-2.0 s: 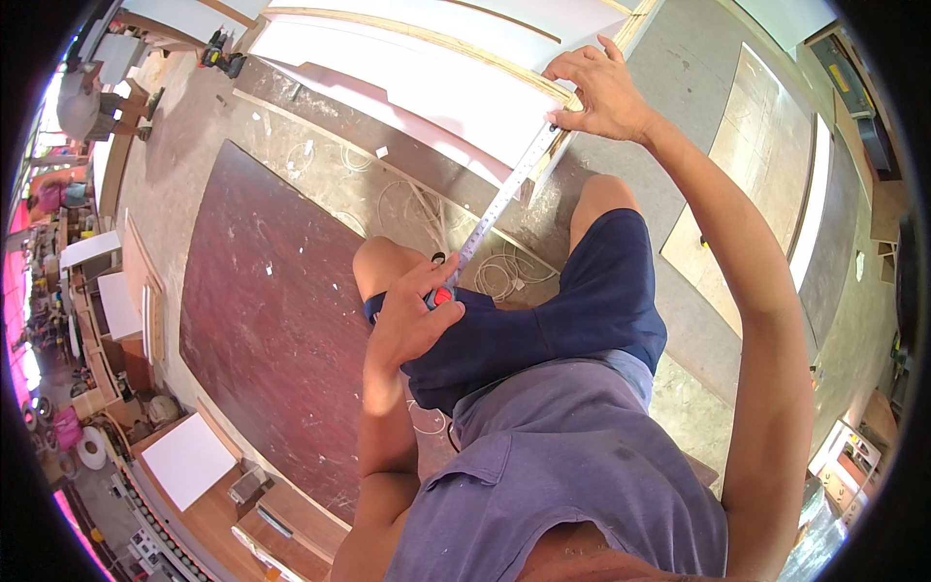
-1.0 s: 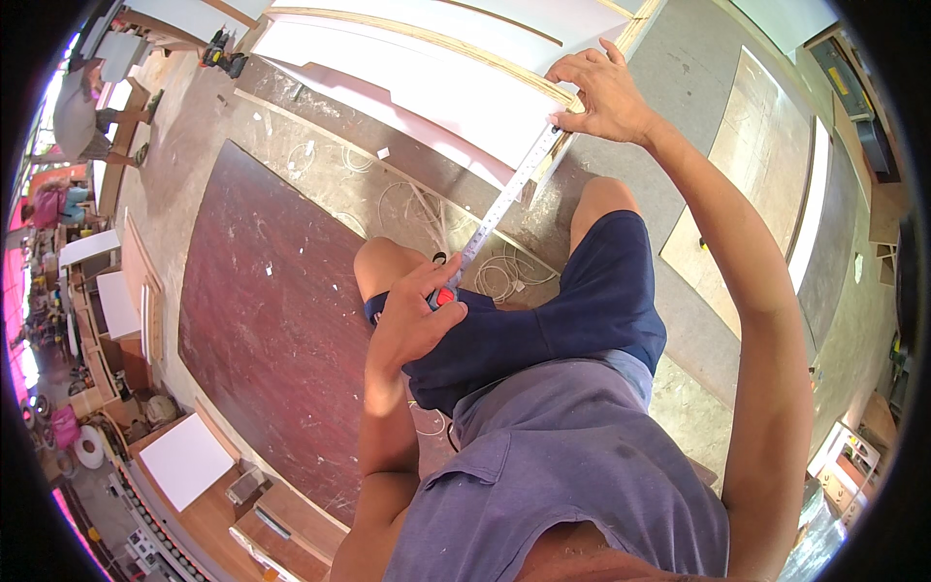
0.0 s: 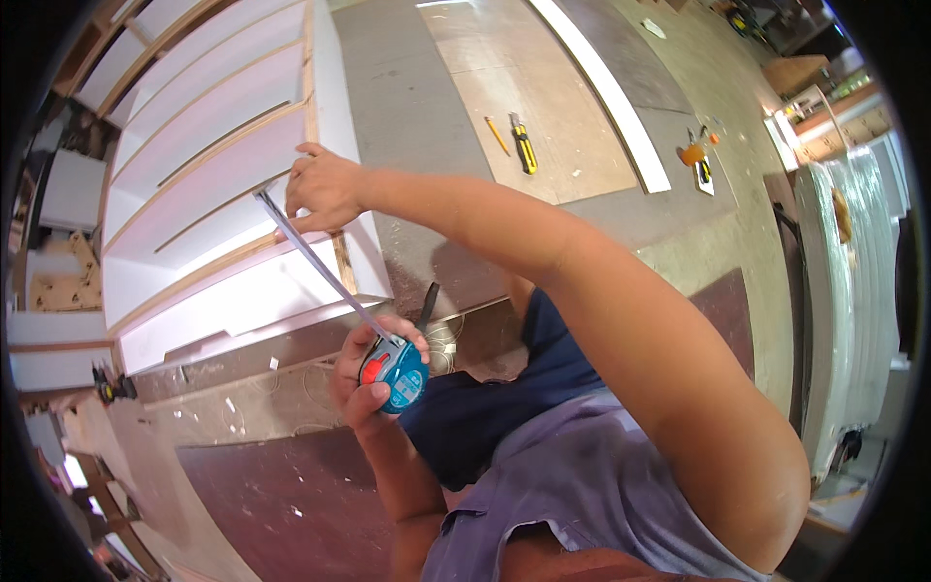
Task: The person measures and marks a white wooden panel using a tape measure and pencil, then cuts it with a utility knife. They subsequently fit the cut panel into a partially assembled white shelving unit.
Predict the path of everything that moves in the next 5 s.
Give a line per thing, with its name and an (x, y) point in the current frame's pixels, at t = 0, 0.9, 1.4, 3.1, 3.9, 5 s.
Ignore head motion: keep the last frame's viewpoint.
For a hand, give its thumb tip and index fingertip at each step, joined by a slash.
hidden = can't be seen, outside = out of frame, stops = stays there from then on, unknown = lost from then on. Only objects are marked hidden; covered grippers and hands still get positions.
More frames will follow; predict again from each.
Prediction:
blue tape measure: (394, 374) (523, 297) (475, 222) stops
long white board: (608, 87) (608, 87) (607, 85) (666, 62) (631, 77) (639, 122)
dark brown laminate strip: hidden hidden hidden (626, 75) (579, 135) (543, 114)
left hand: (377, 394)/(388, 322) (518, 272)/(509, 263) (509, 195)/(496, 189) (669, 147)/(664, 139) (585, 253)/(589, 235) (476, 237)/(460, 205)
right hand: (286, 241)/(305, 218) (582, 137)/(586, 130) (628, 181)/(651, 152) (710, 110)/(699, 115) (657, 157)/(660, 138) (597, 231)/(586, 200)

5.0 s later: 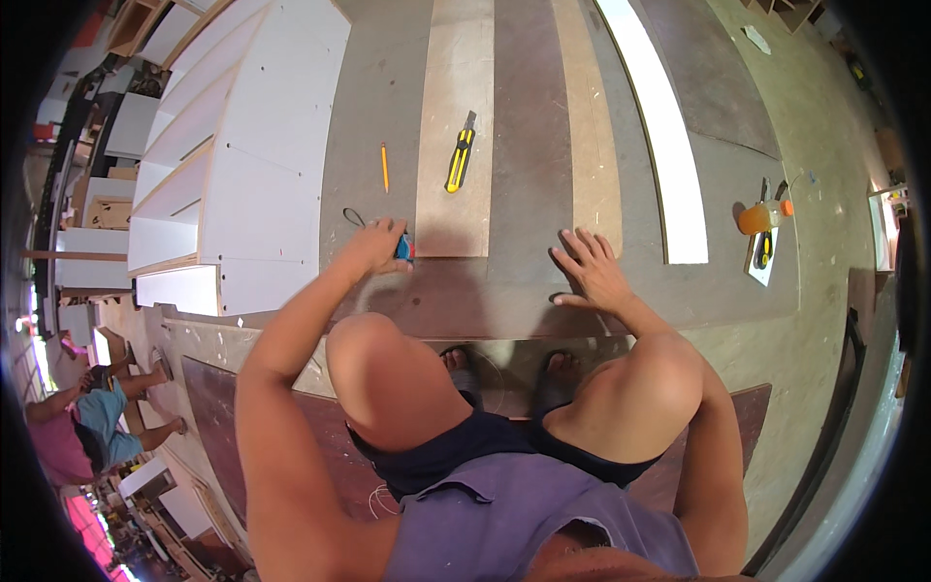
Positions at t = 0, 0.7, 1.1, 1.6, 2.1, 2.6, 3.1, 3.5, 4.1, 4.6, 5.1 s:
blue tape measure: (403, 247) (548, 204) (622, 241) (631, 240) stops
left hand: (406, 265)/(403, 225) (557, 203)/(551, 185) (494, 217)/(487, 229) (491, 227)/(472, 231) (498, 244)/(472, 234) (498, 245)/(473, 234) (497, 245)/(473, 233) (496, 245)/(474, 233) (498, 245)/(474, 233) (506, 245)/(487, 231) (505, 245)/(486, 231)
right hand: (559, 294)/(558, 250) (545, 173)/(532, 171) (605, 248)/(604, 233) (625, 240)/(628, 237) (629, 241)/(626, 235) (629, 240)/(627, 234) (629, 240)/(628, 233) (629, 240)/(628, 233) (631, 242)/(631, 234) (637, 238)/(640, 232) (636, 237)/(643, 232)

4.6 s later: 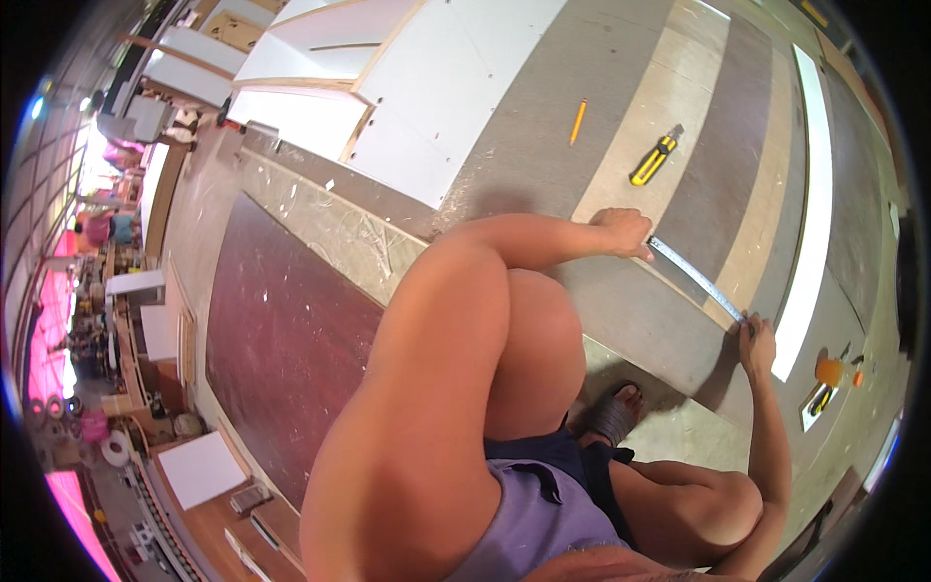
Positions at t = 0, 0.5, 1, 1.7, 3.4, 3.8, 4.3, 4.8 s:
blue tape measure: (749, 326) (751, 325) (748, 329) (747, 328) (283, 87) outside outside outside
left hand: (647, 261)/(635, 237) (645, 261)/(633, 237) (646, 253)/(626, 236) (649, 241)/(624, 231) (357, 109)/(350, 117) (360, 107)/(355, 108) stops
right hand: (746, 325)/(749, 322) (744, 324)/(750, 322) (742, 324)/(744, 321) (742, 325)/(744, 321) outside outside outside outside

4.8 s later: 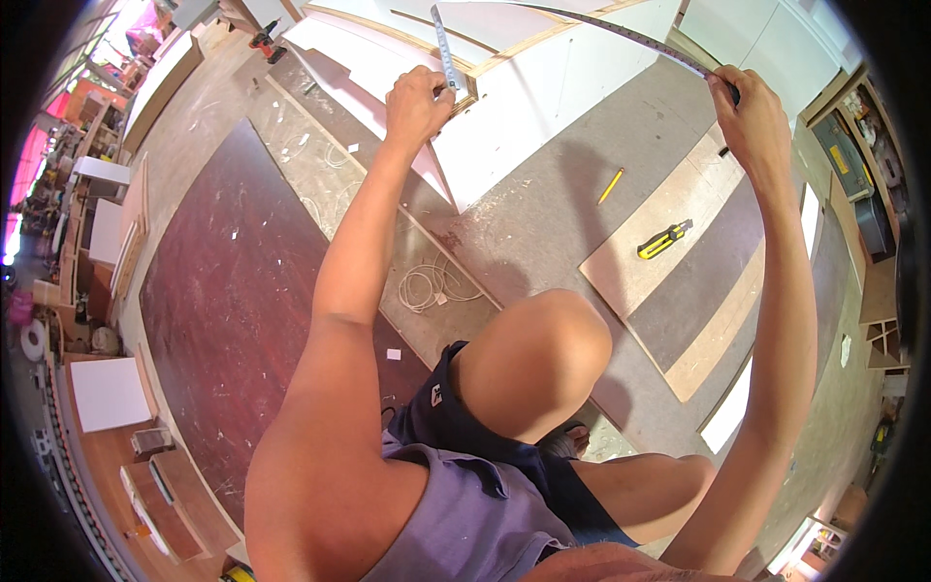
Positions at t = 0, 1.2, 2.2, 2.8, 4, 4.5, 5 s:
blue tape measure: (729, 90) (748, 112) (694, 398) stops
yellow pencil: (611, 185) (611, 185) (600, 191) (627, 276) (651, 295) (618, 288) (625, 315)
left hand: (451, 91)/(442, 87) (441, 89)/(439, 84) (598, 185)/(601, 179) (641, 267)/(636, 296) (639, 298)/(648, 284) (638, 301)/(640, 304) (632, 324)/(630, 320)
right hand: (714, 78)/(719, 77) (741, 108)/(745, 108) (687, 388)/(687, 392) (685, 392)/(688, 393) (687, 391)/(692, 393) (685, 392)/(689, 389) (686, 392)/(688, 386)

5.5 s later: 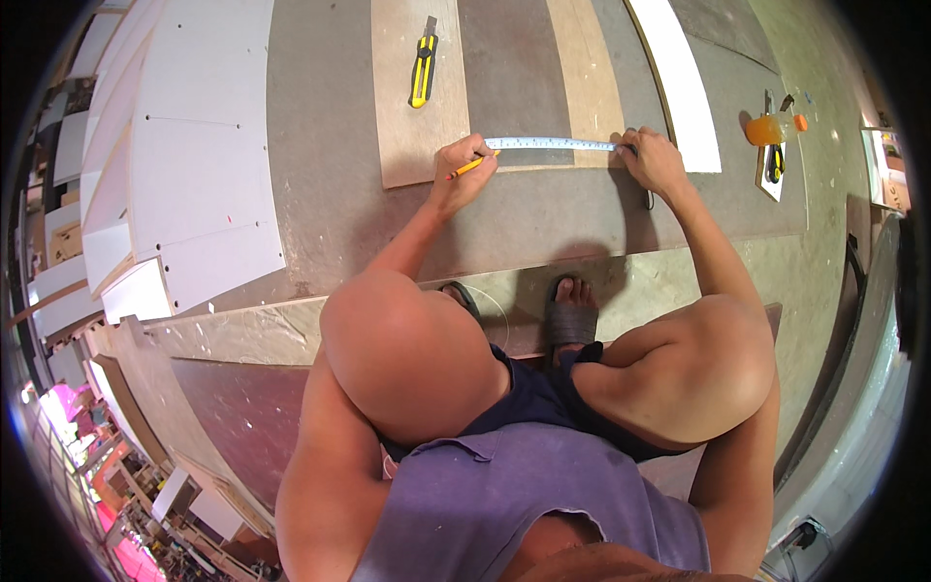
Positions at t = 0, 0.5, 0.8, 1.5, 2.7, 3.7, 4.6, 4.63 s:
blue tape measure: (630, 148) (631, 149) (634, 148) (664, 151) (660, 155) (660, 155) (675, 156) (676, 156)
yellow pencil: (471, 166) (470, 162) (439, 145) (479, 146) (478, 145) (479, 146) (462, 144) (462, 144)
left hand: (491, 159)/(485, 159) (493, 158)/(485, 160) (461, 132)/(467, 133) (501, 143)/(500, 134) (500, 145)/(498, 137) (501, 145)/(499, 137) (480, 129)/(482, 126) (480, 130)/(483, 127)
right hand: (622, 148)/(621, 139) (622, 148)/(624, 141) (624, 147)/(625, 140) (651, 151)/(656, 149) (648, 152)/(652, 149) (649, 151)/(655, 150) (658, 158)/(661, 155) (658, 159)/(661, 155)

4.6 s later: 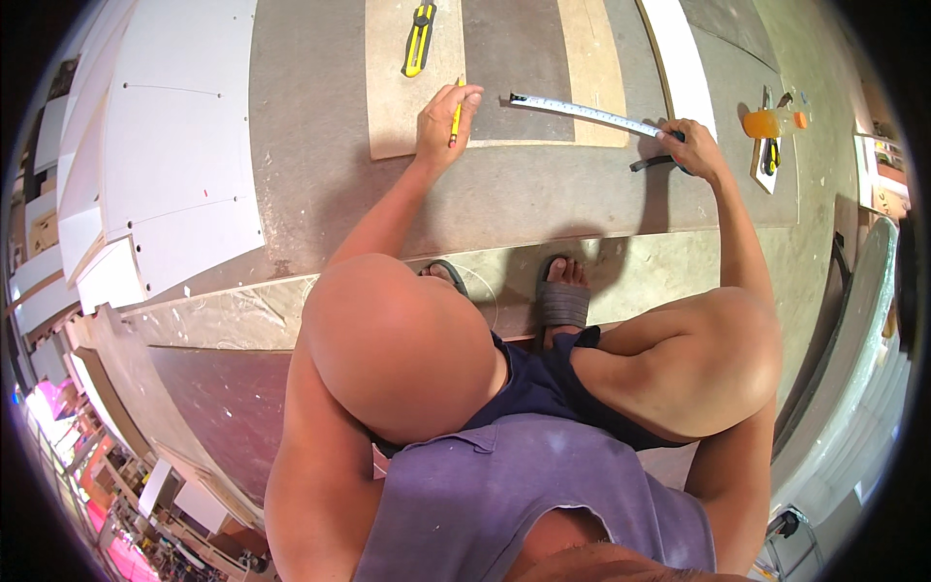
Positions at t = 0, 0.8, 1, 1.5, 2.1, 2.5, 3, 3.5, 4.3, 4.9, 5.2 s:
blue tape measure: (675, 137) (666, 131) (665, 131) (662, 131) (687, 128) (697, 10) (598, 78) (576, 89) (583, 100) (577, 96) (573, 100)
dark brown laminate strip: (516, 51) (516, 51) (516, 51) (516, 51) (516, 51) outside (501, 7) outside outside outside outside
yellow pencil: (457, 111) (482, 111) (480, 111) (478, 110) (438, 60) (503, 44) (499, 158) (502, 88) (496, 91) (516, 66) (507, 78)
left hand: (477, 96)/(480, 94) (503, 113)/(500, 105) (504, 112)/(501, 105) (501, 115)/(498, 108) (474, 44)/(474, 37) (519, 72)/(506, 24) (516, 205)/(501, 147) (536, 124)/(501, 71) (530, 133)/(500, 93) (555, 102)/(519, 57) (547, 100)/(500, 60)
right hand: (657, 138)/(659, 135) (652, 131)/(656, 130) (652, 130)/(655, 131) (650, 133)/(652, 131) (680, 89)/(672, 102) outside (602, 36)/(588, 40) (568, 48)/(556, 55) (581, 55)/(568, 63) (574, 50)/(564, 59) (572, 56)/(562, 62)

